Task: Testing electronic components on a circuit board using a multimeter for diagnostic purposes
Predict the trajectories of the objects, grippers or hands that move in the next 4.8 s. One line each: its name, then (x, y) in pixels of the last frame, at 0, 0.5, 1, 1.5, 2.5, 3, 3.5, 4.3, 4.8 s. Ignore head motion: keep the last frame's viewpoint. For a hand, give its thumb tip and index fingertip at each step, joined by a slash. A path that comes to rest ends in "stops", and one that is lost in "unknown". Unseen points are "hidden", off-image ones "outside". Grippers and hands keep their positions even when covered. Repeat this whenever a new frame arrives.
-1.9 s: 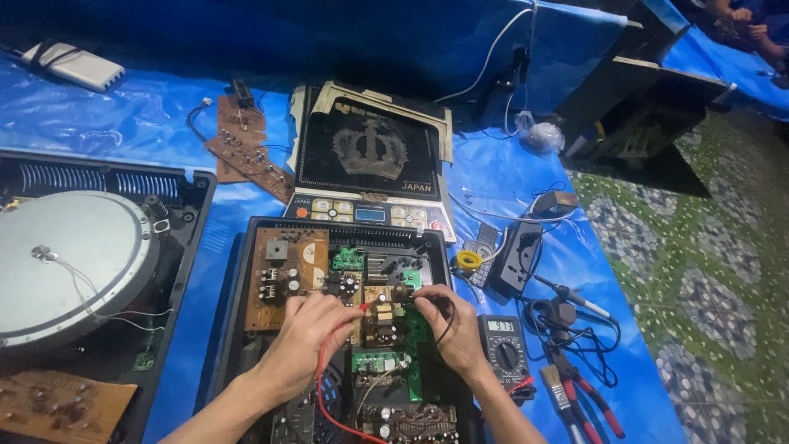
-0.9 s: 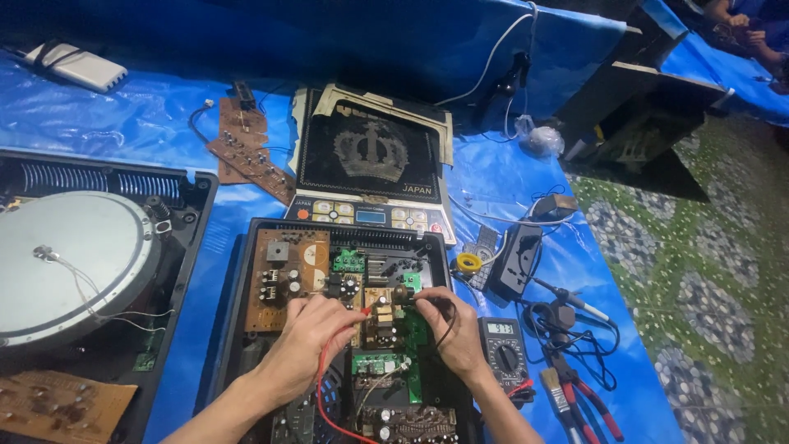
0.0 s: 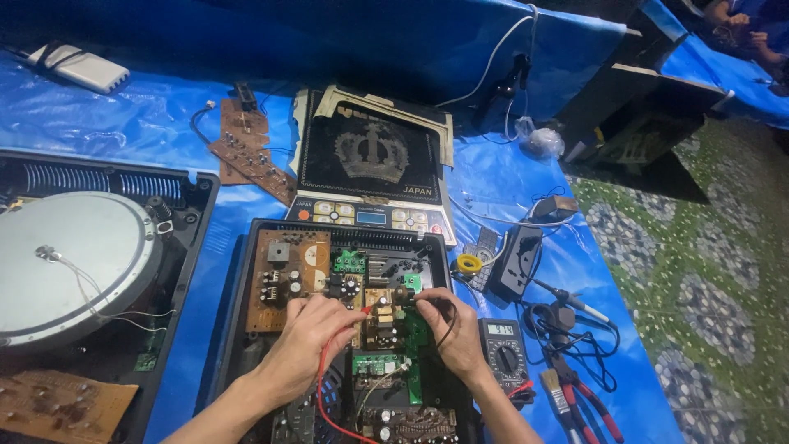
left hand: (358, 338)/(368, 316) (358, 339)/(368, 319) (358, 337)/(365, 323) stops

